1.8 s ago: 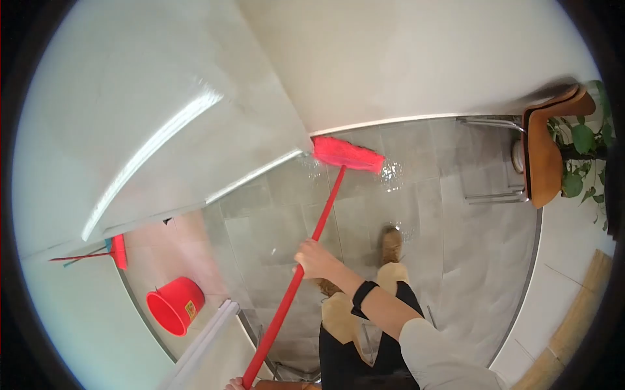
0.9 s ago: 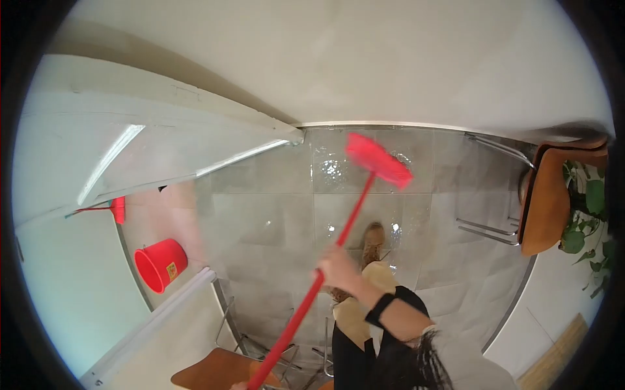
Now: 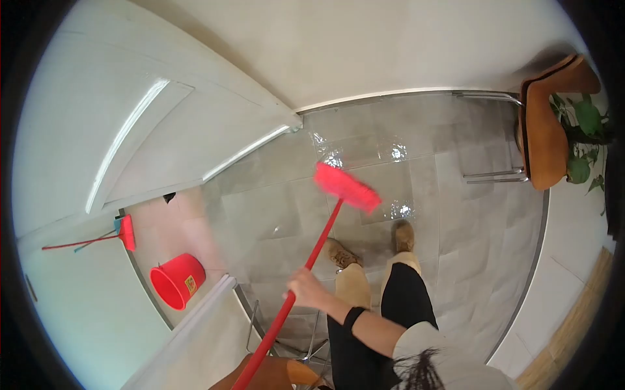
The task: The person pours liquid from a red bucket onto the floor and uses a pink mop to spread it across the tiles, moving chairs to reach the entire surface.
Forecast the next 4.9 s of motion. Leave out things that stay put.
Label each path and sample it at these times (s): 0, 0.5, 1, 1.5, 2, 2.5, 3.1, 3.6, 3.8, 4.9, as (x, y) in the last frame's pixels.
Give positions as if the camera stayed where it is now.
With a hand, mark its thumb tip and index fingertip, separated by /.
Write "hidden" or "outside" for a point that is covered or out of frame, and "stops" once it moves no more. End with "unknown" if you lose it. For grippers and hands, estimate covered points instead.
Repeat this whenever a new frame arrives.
pink mop with red handle: (425, 200) (410, 239) (255, 296) (213, 314) (193, 285) (202, 280) (204, 313) (203, 317) (172, 298) (164, 294)

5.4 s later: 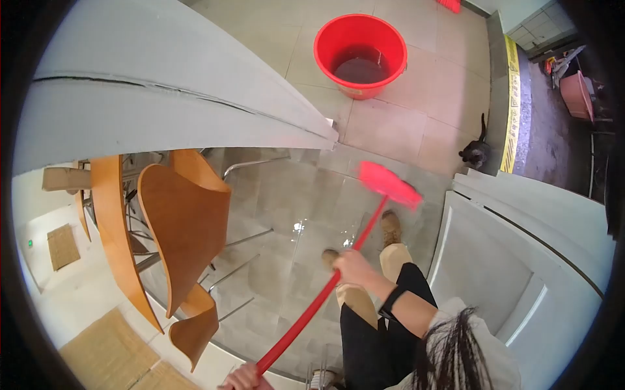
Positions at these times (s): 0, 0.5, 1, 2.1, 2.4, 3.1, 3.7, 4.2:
pink mop with red handle: (366, 232) (392, 247) (329, 257) (286, 335) (301, 320) (285, 340) (265, 361) (256, 367)
left hand: (233, 385)/outside (250, 355)/(258, 363) (224, 373)/(227, 379) outside outside outside outside outside
right hand: (333, 276)/(341, 270) (360, 263)/(368, 264) (304, 282)/(311, 280) (299, 362)/(301, 358) (324, 322)/(327, 319) (305, 352)/(307, 349) (296, 360)/(296, 356) (287, 363)/(286, 360)

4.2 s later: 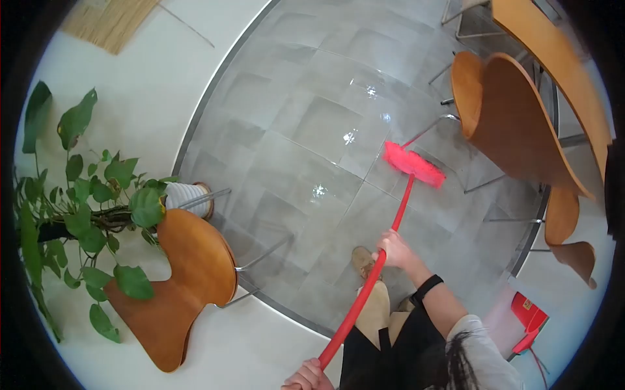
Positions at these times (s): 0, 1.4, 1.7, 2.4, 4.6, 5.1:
pink mop with red handle: (399, 216) hidden (332, 118) (376, 135) (294, 41) outside

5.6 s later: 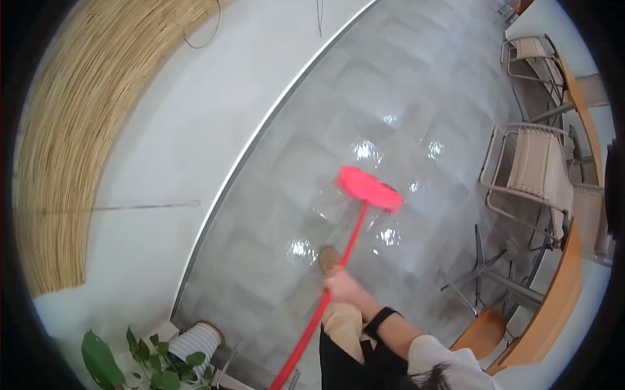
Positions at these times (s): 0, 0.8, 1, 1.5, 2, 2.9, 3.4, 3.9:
pink mop with red handle: (427, 239) (452, 140) (437, 123) (470, 132) (443, 115) (441, 128) (440, 135) (392, 143)

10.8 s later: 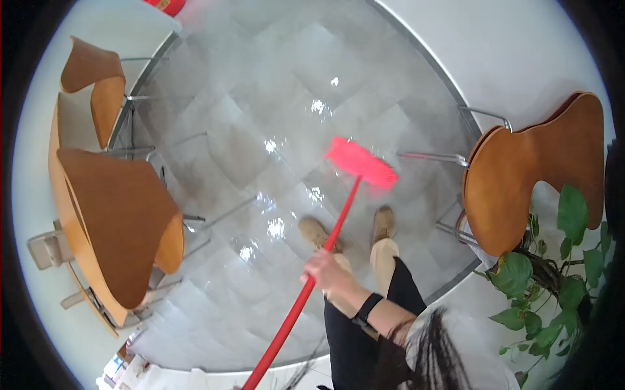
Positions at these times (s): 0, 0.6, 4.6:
pink mop with red handle: hidden (370, 181) (204, 65)

